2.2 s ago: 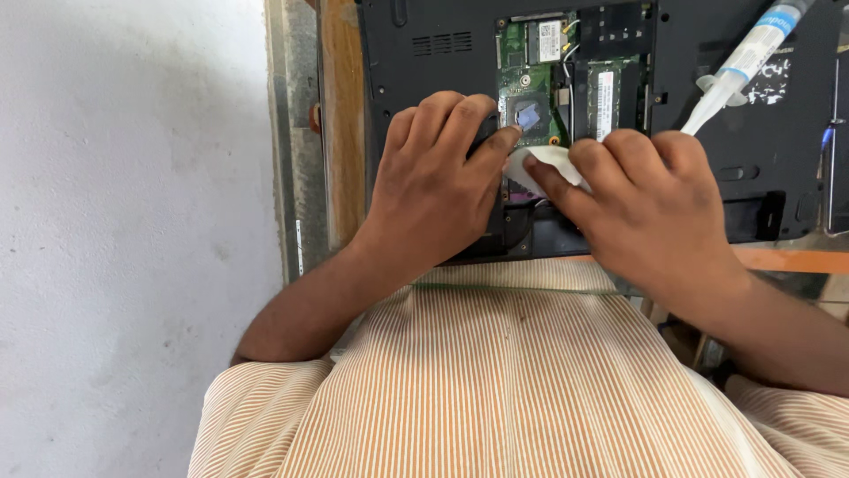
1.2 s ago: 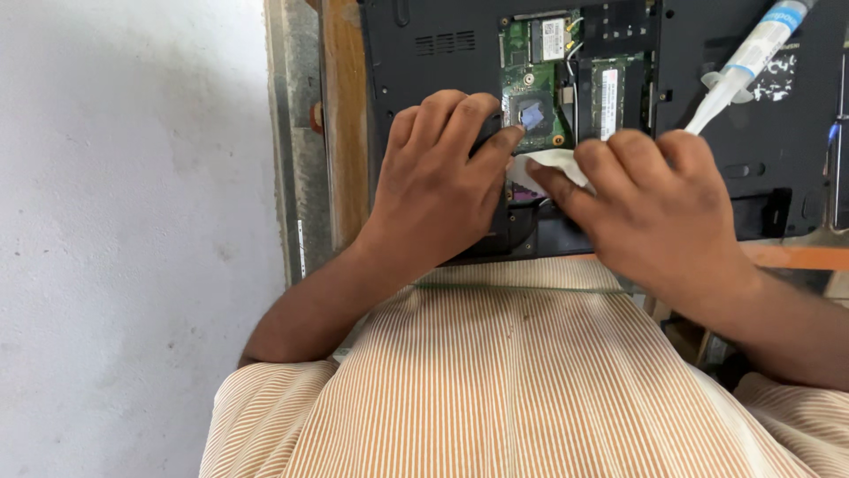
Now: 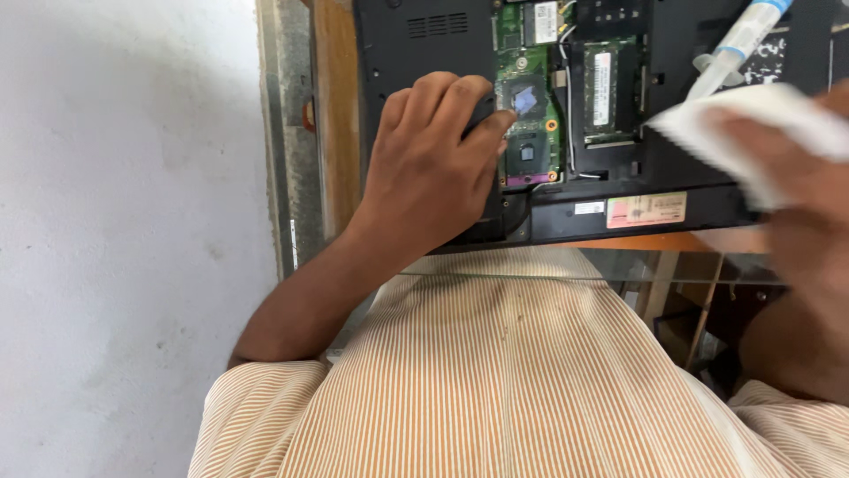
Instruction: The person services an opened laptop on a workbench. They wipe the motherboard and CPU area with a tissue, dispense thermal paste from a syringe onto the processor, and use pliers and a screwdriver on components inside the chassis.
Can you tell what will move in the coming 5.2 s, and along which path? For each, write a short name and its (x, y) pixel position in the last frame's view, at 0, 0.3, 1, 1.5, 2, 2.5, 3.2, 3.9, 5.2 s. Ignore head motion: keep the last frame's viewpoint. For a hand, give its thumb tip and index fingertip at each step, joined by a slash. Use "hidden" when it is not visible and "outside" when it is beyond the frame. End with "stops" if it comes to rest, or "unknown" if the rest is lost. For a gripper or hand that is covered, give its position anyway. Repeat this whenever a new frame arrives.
white tissue: (743, 122) (707, 173) (610, 250) (763, 111) outside stops
thermal paste syringe: (743, 39) (743, 39) (743, 39) (743, 39) (756, 75) (728, 52) (673, 62) (697, 85) (741, 152)
left hand: (498, 144)/(506, 116) (492, 151)/(505, 130) (586, 283)/(586, 265) (581, 287)/(585, 270) (561, 205)/(576, 183) (601, 117)/(623, 44) (581, 101)/(568, 63) (606, 113)/(571, 107) (584, 124)/(633, 70)
right hand: (709, 185)/(707, 153) (741, 207)/(704, 204) (600, 292)/(612, 255) outside (733, 106)/(714, 38) (748, 50)/(760, 16) (664, 49)/(643, 50) (679, 92)/(675, 75) (605, 163)/(638, 130)

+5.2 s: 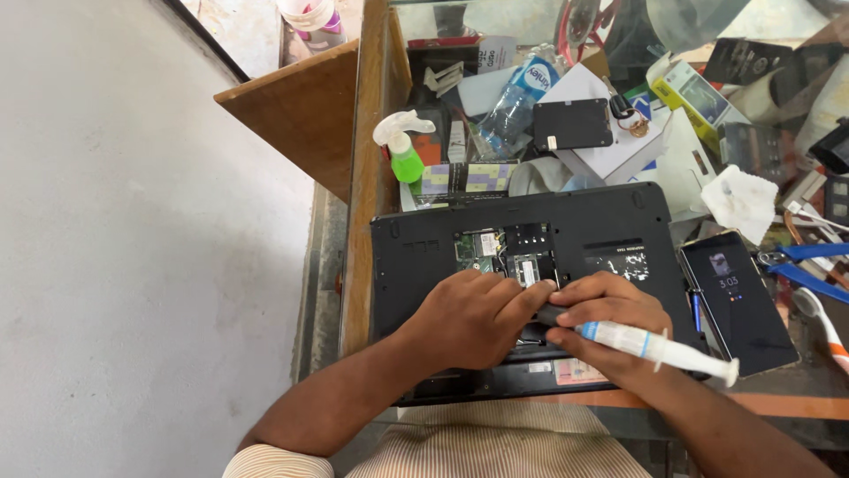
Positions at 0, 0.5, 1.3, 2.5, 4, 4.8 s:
thermal paste syringe: (626, 340) (607, 367) (629, 325) (625, 318) (392, 306) (444, 329)
small red syringe cap: hidden hidden hidden hidden (378, 263) (455, 302)
left hand: (525, 316)/(546, 285) (519, 322)/(511, 313) (526, 316)/(532, 295) (535, 336)/(524, 327) (346, 278)/(408, 266) (534, 366)/(525, 352)
right hand: (549, 343)/(562, 321) (536, 350)/(543, 334) (560, 338)/(575, 312) (584, 334)/(580, 310) (545, 375)/(540, 331) (797, 279)/(825, 242)

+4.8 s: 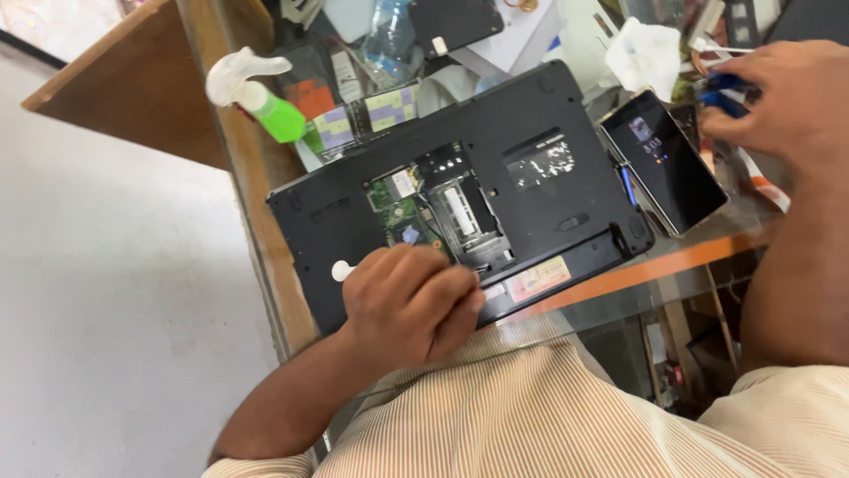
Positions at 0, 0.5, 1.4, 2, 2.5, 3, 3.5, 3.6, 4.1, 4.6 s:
thermal paste syringe: (391, 279) (390, 278) (416, 273) (423, 288) hidden hidden hidden hidden (386, 285) (379, 286)
blue-handled cutting pliers: (723, 93) (537, 232) (476, 253) (473, 260) (466, 280) (459, 282) (515, 196) (534, 168) (526, 153) (510, 155)
small red syringe cap: (373, 252) (440, 263) (440, 268) hidden hidden hidden hidden hidden hidden hidden
left hand: (482, 288)/(468, 277) (440, 279)/(441, 247) (425, 268)/(436, 256) (457, 279)/(446, 269) (455, 281)/(442, 279) (450, 277)/(439, 275) (458, 271)/(440, 269) (465, 273)/(450, 269) (482, 276)/(468, 269) (496, 306)/(482, 283)
right hand: (713, 116)/(731, 71) (556, 254)/(507, 209) (491, 273)/(453, 241) (482, 285)/(462, 249) (472, 296)/(447, 251) (466, 291)/(441, 248) (510, 207)/(502, 169) (520, 183)/(521, 144) (514, 174)/(509, 123) (500, 271)/(479, 287)

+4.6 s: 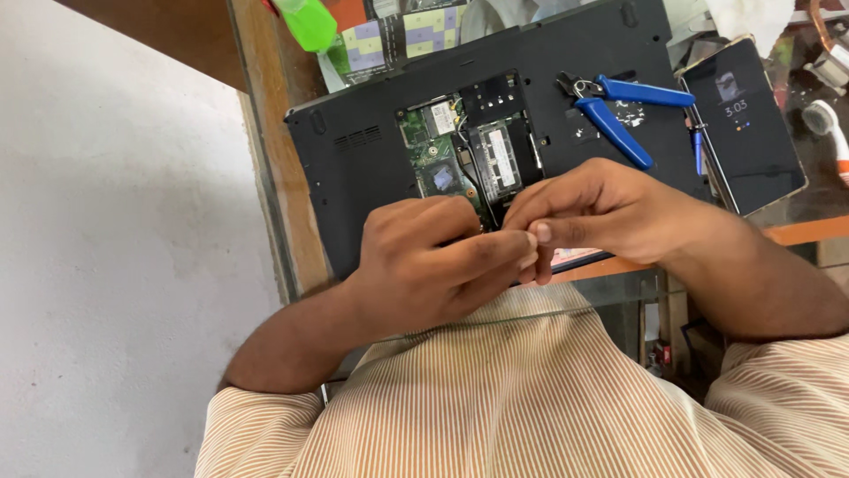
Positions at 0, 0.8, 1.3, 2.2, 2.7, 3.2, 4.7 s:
thermal paste syringe: (406, 229) (395, 228) (386, 230) (388, 201) (530, 212) (613, 68) (494, 104)
small red syringe cap: hidden (571, 112) (555, 131) (521, 117) (521, 117) (521, 117) hidden
left hand: (534, 268)/(526, 241) (459, 225)/(496, 150) (447, 213)/(485, 134) (352, 174)/(246, 97) (434, 187)/(423, 79) (418, 127)/(423, 72) (508, 158)/(483, 106)
right hand: (539, 231)/(511, 245) (573, 120)/(589, 105) (562, 140)/(566, 114) (547, 122)/(550, 96) (542, 229)/(537, 154) (642, 68)/(598, 64) (550, 45)/(517, 131)

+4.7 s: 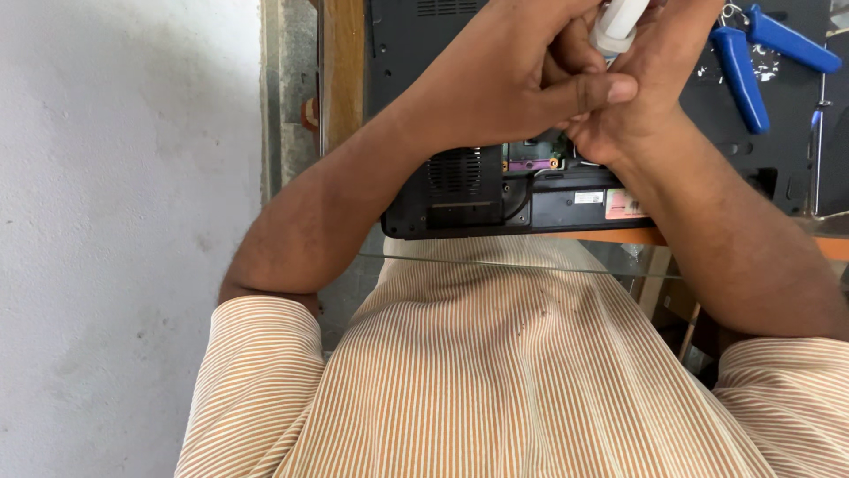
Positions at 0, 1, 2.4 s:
thermal paste syringe: (613, 37) (622, 43) (634, 40)
left hand: (616, 104)/(598, 37) (627, 113)/(600, 49) (632, 109)/(604, 52)
right hand: outside/(613, 82) (655, 84)/(610, 55) (595, 106)/(670, 16)

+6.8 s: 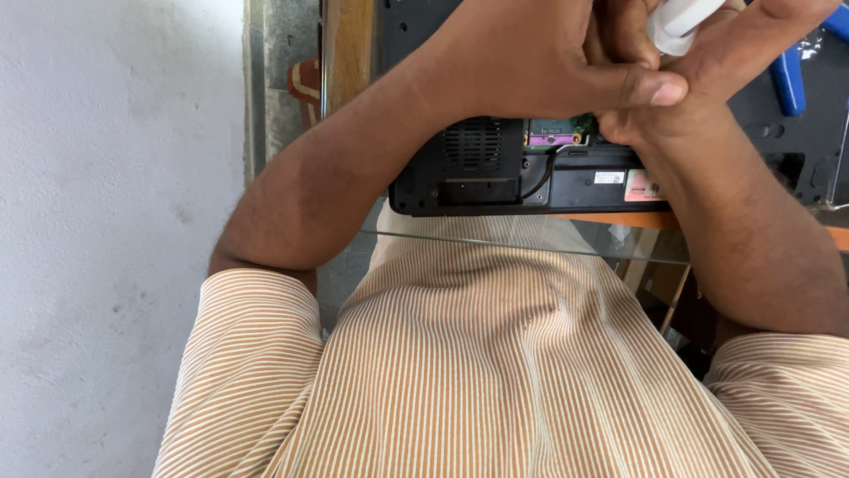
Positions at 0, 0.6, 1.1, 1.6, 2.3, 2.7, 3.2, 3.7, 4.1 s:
thermal paste syringe: (671, 32) (673, 26) outside (629, 2) outside outside outside outside outside
left hand: (657, 103)/(632, 16) (663, 104)/(621, 25) outside (651, 55)/(708, 33) outside outside outside outside outside

